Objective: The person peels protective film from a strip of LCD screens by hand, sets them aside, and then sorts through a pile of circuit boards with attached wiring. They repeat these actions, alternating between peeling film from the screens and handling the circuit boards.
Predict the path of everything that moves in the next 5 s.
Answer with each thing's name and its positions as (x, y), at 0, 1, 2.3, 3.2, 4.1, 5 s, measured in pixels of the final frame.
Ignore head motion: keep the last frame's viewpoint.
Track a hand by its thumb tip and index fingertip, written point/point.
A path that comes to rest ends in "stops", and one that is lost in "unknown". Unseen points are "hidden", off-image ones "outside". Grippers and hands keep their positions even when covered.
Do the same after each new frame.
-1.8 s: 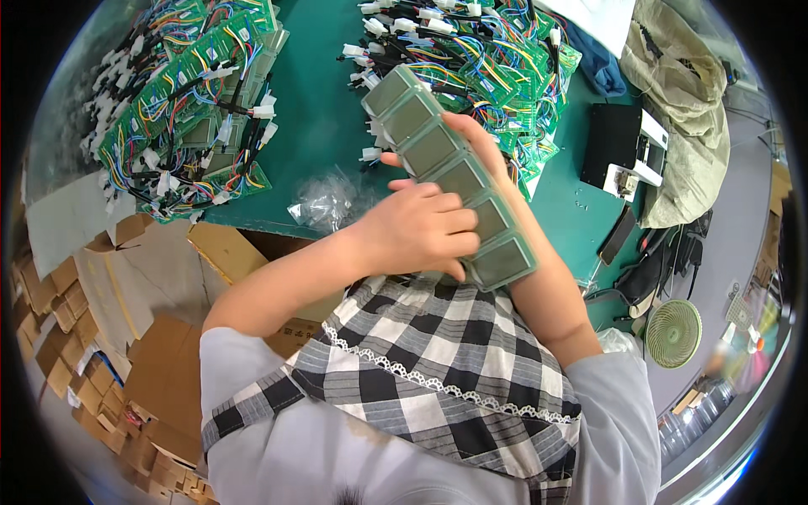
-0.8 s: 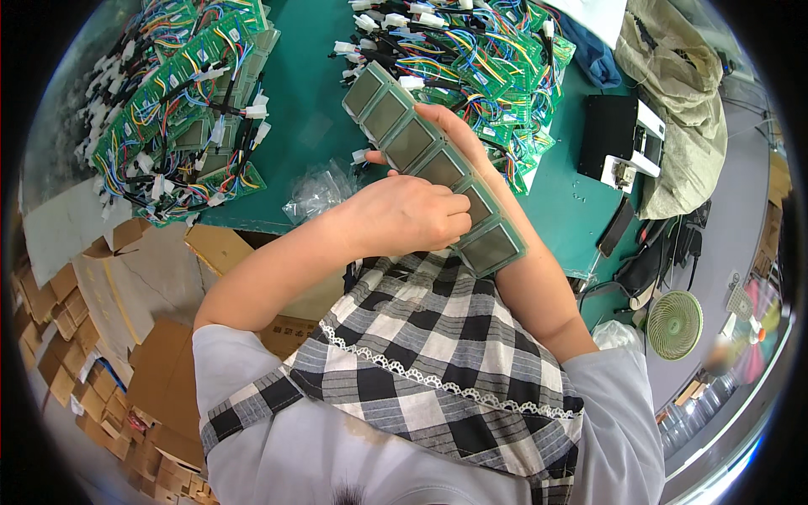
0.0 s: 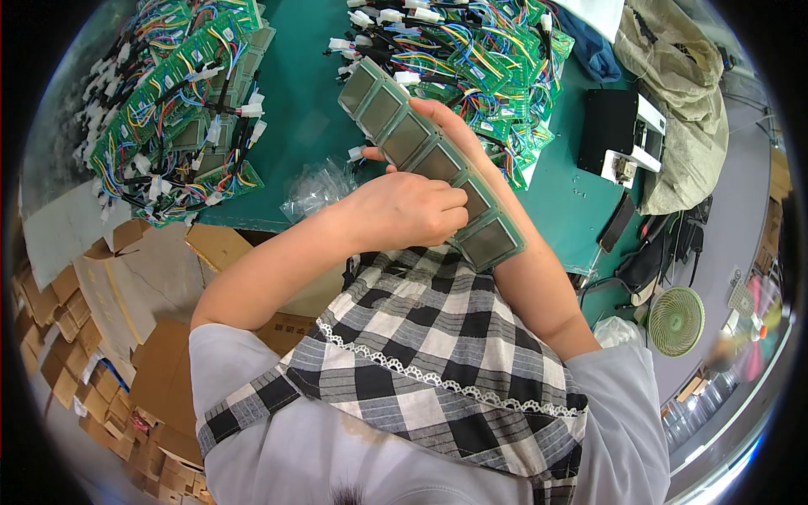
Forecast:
green circuit board strip with six LCD screens and wires: (432, 160) (443, 158) (427, 153) (442, 191) (498, 157) (531, 129)
green circuit board with colored wires and white connectors: hidden hidden hidden hidden (547, 53) (550, 21)
wad of clear protective film: (317, 191) (341, 205) (330, 194) stops
left hand: (444, 223)/(437, 218) (337, 208)/(332, 201) (470, 275)/(471, 247) (311, 213)/(312, 196) (520, 100)/(512, 129) (546, 74)/(542, 90)
right hand: (414, 102)/(376, 115) (445, 97)/(400, 97) (424, 96)/(374, 100) (478, 159)/(372, 113) (556, 66)/(565, 56) (562, 34)/(561, 15)

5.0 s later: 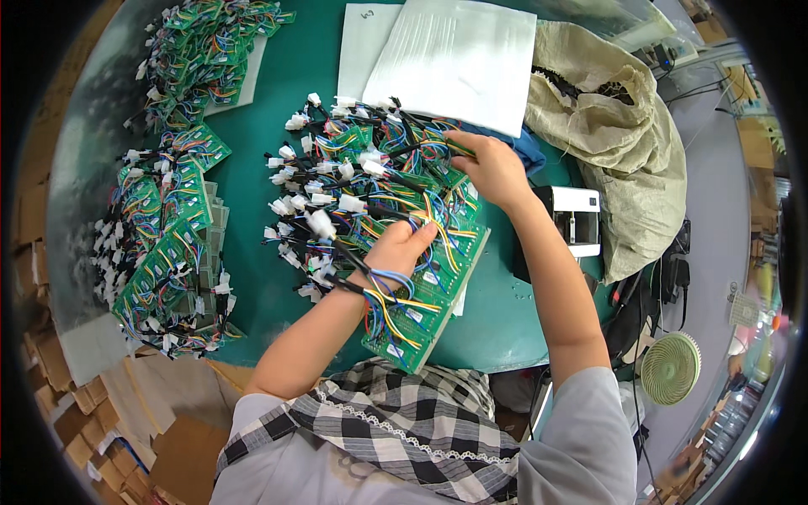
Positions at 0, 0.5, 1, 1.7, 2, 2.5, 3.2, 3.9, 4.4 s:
green circuit board strip with six LCD screens and wires: (433, 278) (435, 260) (441, 250) (443, 239) (409, 240) hidden hidden hidden hidden
green circuit board strip with six LCD screens and wires: (155, 263) (155, 263) (155, 263) (155, 263) (155, 263) (167, 258) (134, 261) (218, 334) (302, 344)
green circuit board with colored wires and white connectors: (444, 146) (441, 177) (444, 189) (442, 187) (431, 184) hidden hidden hidden hidden
left hand: (435, 221)/(441, 233) (423, 255)/(426, 250) (414, 248)/(427, 258) (420, 210)/(435, 225) (439, 264)/(428, 224) (158, 283)/(141, 258) (122, 293)/(113, 275) (241, 361)/(219, 342) (227, 352)/(226, 346)
right hand: (456, 159)/(453, 134) (449, 190)/(445, 163) (448, 210)/(443, 186) (450, 194)/(463, 161) (440, 187)/(454, 162) (459, 198)/(476, 173) (462, 237)/(480, 215) (266, 373)/(259, 294) (289, 301)/(290, 318)

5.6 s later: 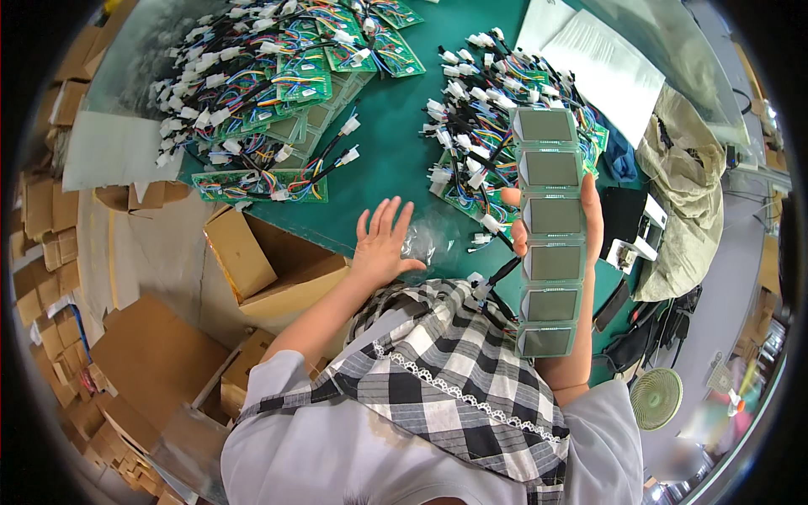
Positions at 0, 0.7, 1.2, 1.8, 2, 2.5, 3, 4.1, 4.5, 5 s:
green circuit board strip with six LCD screens and wires: (552, 234) (522, 257) (520, 267) (526, 256) (511, 263) (511, 265) (511, 268) (508, 278) stops
left hand: (423, 264)/(409, 206) (463, 217)/(464, 188) (454, 217)/(449, 192) (415, 253)/(410, 240) (467, 240)/(465, 223) (458, 239)/(457, 224) (457, 237)/(455, 226) (455, 246)/(455, 239) stops
right hand: (593, 177)/(536, 152) (542, 199)/(481, 196) (526, 218)/(476, 225) (539, 205)/(491, 207) (515, 207)/(472, 212) (510, 212)/(469, 218) (508, 216)/(467, 223) (504, 227)/(464, 234) (505, 231)/(464, 237) (500, 233)/(459, 244)

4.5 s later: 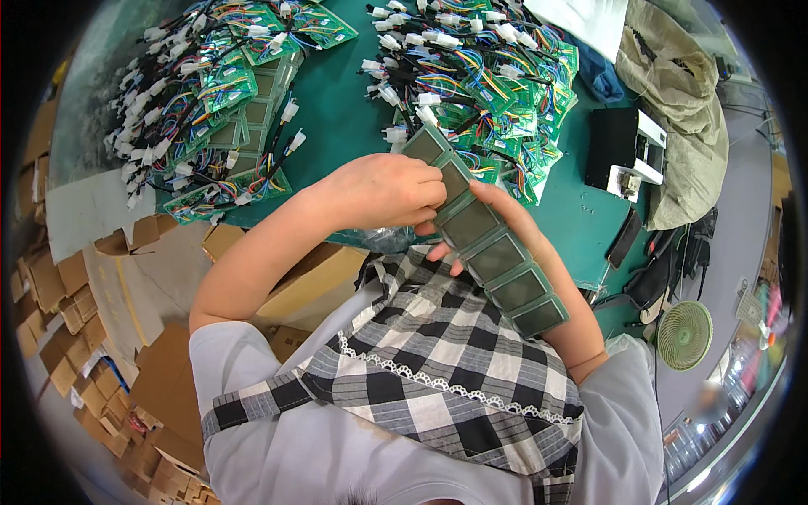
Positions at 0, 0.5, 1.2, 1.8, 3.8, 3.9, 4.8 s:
green circuit board strip with six LCD screens and wires: (484, 239) (482, 242) (481, 241) (487, 233) (482, 224) (482, 224) (482, 205)
left hand: (425, 211)/(422, 203) (423, 215)/(419, 206) (429, 221)/(423, 200) (411, 190)/(413, 186) (455, 229)/(446, 215) (455, 230)/(445, 214) (474, 256)/(468, 235)
right hand: (474, 180)/(431, 196) (468, 184)/(427, 205) (473, 182)/(431, 202) (484, 172)/(439, 184) (483, 165)/(448, 181) (482, 165)/(446, 182) (478, 152)/(448, 155)

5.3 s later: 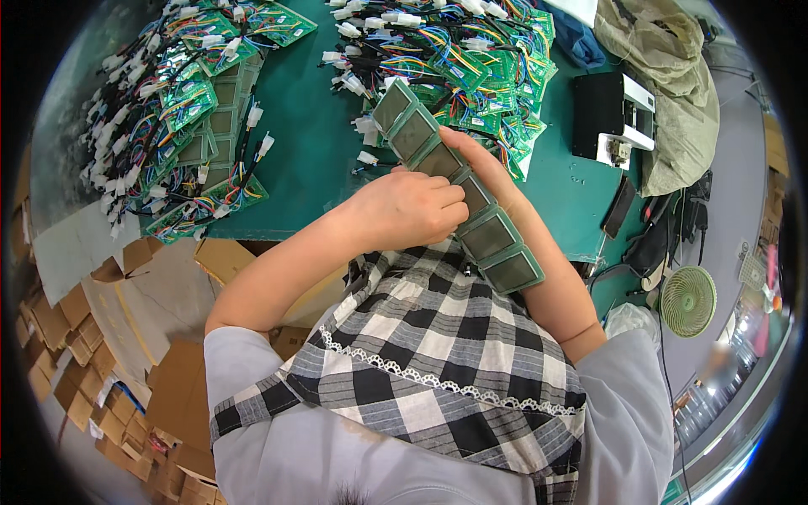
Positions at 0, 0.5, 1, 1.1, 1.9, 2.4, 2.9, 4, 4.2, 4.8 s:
green circuit board strip with six LCD screens and wires: (460, 187) (457, 188) (454, 190) (452, 190) (450, 175) stops
left hand: (447, 224)/(441, 215) (446, 222)/(440, 216) (450, 237)/(443, 215) (449, 235)/(442, 217) (467, 256)/(466, 236) (463, 240)/(455, 234) (461, 240)/(452, 236) (457, 244)/(450, 235) (457, 239)/(452, 233) (463, 254)/(459, 231)
right hand: (442, 138)/(411, 138) (438, 141)/(410, 139) (438, 142)/(413, 139) (436, 140)/(407, 137) (439, 113)/(398, 127) (432, 116)/(393, 133) (434, 119)/(394, 135) (425, 117)/(387, 138) (426, 116)/(390, 135) (437, 121)/(397, 127)

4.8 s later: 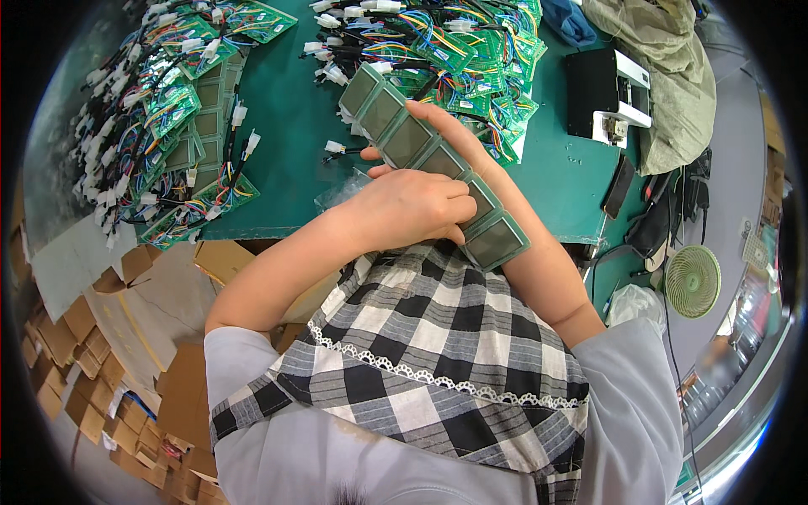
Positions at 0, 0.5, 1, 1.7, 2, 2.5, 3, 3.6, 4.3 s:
green circuit board strip with six LCD screens and wires: (434, 163) (467, 156) (514, 149) (450, 103) (447, 101) (454, 63) (487, 47) (478, 45) (487, 48)
left hand: (457, 241)/(452, 216) (333, 179)/(334, 172) (350, 167)/(342, 167) (479, 240)/(476, 216) (489, 239)/(478, 214) (522, 225)/(501, 213) (525, 197)/(512, 194) (529, 193)/(511, 187) (532, 195)/(516, 187)
right hand: (421, 105)/(382, 114) (468, 93)/(411, 105) (552, 95)/(453, 90) (465, 35)/(394, 43) (454, 35)/(386, 40) outside outside outside outside

